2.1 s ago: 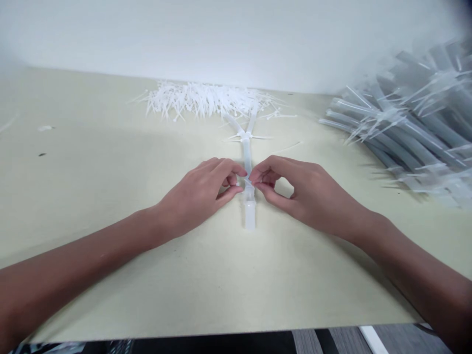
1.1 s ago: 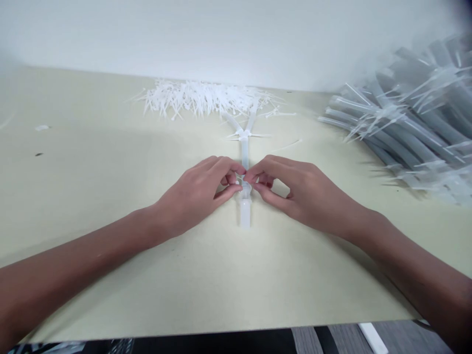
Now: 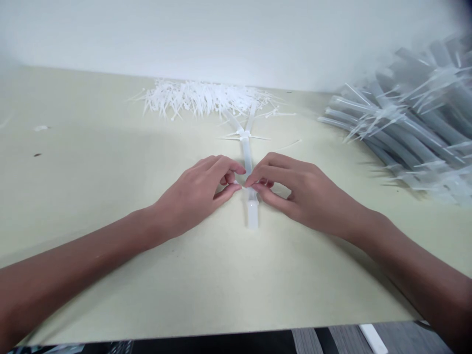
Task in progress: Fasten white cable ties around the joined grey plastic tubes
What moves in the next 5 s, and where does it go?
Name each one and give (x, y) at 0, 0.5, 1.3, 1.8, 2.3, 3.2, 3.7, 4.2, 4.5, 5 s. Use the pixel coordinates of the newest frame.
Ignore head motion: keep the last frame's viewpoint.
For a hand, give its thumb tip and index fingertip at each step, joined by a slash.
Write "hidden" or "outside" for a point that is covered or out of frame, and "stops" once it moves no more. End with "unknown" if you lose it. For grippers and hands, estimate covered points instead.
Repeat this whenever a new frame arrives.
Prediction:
white cable tie: (247, 187) (250, 189) (255, 194) (256, 191) (255, 189) (250, 187) (250, 188) (248, 187) stops
left hand: (236, 186)/(240, 175) (235, 185)/(238, 186) (235, 186)/(235, 190) (235, 187)/(233, 191) (235, 188)/(234, 190) (238, 185)/(236, 188) (239, 185)/(239, 186) stops
right hand: (262, 189)/(247, 189) (282, 190)/(284, 189) (283, 192)/(286, 196) (284, 188)/(288, 190) (274, 182)/(267, 179) (267, 172)/(256, 179) (260, 182)/(251, 172) (263, 185)/(252, 187) (262, 185)/(250, 187) (264, 186)/(243, 187)

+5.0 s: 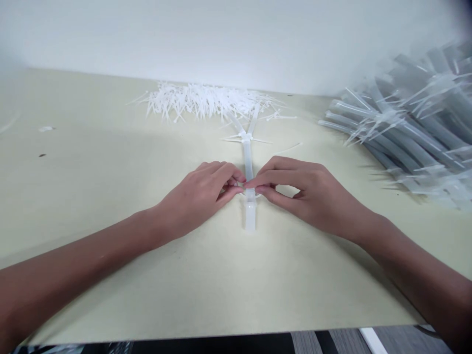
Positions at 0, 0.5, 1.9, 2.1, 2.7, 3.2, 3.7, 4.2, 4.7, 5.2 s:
left hand: (239, 188)/(239, 186) (240, 189)/(239, 187) (240, 191)/(249, 192) (238, 188)/(247, 189) (238, 187)/(241, 190) (241, 192)/(241, 198) (237, 191)/(246, 194) (236, 192)/(244, 190) (236, 192)/(245, 188) (237, 192)/(247, 177)
right hand: (266, 188)/(245, 189) (269, 186)/(254, 187) (271, 187)/(273, 184) (268, 184)/(266, 186) (266, 175)/(261, 156) (263, 176)/(258, 174) (267, 188)/(255, 187) (267, 187)/(258, 188) (266, 188)/(259, 187) (259, 194)/(250, 191)

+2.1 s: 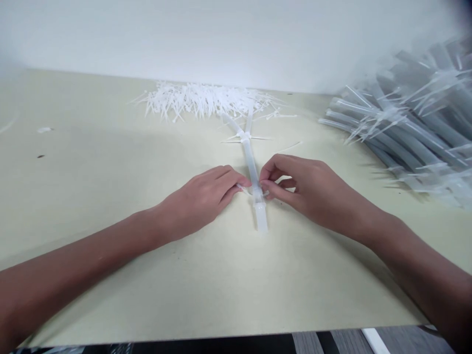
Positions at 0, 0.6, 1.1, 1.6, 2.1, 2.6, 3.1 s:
left hand: (237, 188)/(247, 189) (237, 187)/(240, 190) (240, 192)/(241, 198) (236, 191)/(246, 194) (235, 192)/(243, 190) (235, 192)/(244, 188) (236, 192)/(246, 176)
right hand: (267, 183)/(265, 185) (266, 174)/(260, 155) (262, 176)/(257, 174) (267, 188)/(255, 187) (267, 187)/(258, 188) (266, 188)/(258, 187) (258, 193)/(249, 191)

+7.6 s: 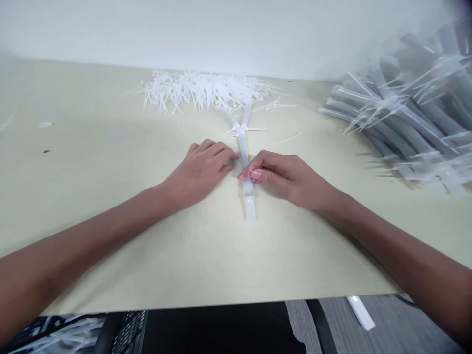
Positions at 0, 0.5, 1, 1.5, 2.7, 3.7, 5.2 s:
white cable tie: (243, 171) (241, 177) (241, 184) (241, 179) stops
left hand: (230, 165)/(236, 161) (222, 181)/(225, 181) (222, 182)/(225, 183) (222, 179)/(224, 180) (231, 175)/(230, 174) (233, 174)/(236, 174) (232, 176)/(234, 175)
right hand: (254, 173)/(248, 177) (255, 181)/(244, 172) (260, 180)/(239, 166) (263, 175)/(245, 152) (265, 177)/(262, 178) (259, 174)/(252, 172) (261, 175)/(247, 176)

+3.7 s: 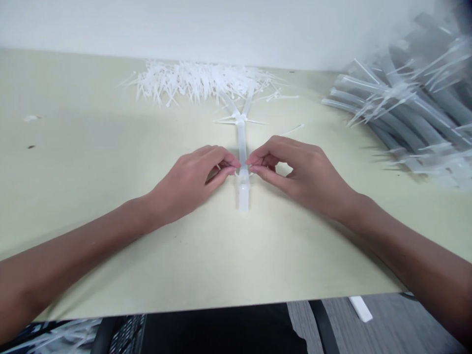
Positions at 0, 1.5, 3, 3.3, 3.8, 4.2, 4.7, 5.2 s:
white cable tie: (243, 174) (243, 173) (243, 172) (245, 176) (245, 179) (244, 179) (250, 184) (249, 181)
right hand: (259, 169)/(252, 167) (261, 170)/(246, 171) (262, 169)/(247, 174) (260, 171)/(249, 177) (269, 186)/(284, 181) (280, 185)/(285, 187) (278, 177)/(276, 176) (267, 174)/(261, 174)

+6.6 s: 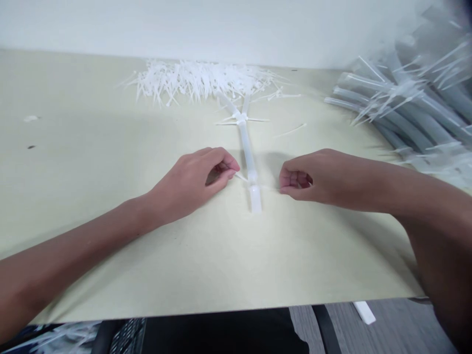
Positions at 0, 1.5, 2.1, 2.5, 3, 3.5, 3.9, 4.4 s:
right hand: (291, 190)/(298, 194) (271, 168)/(262, 166) (265, 167)/(254, 167) (269, 163)/(257, 164) (282, 174)/(285, 177) (282, 172)/(284, 174) (283, 175)/(285, 178) (287, 173)/(289, 175)

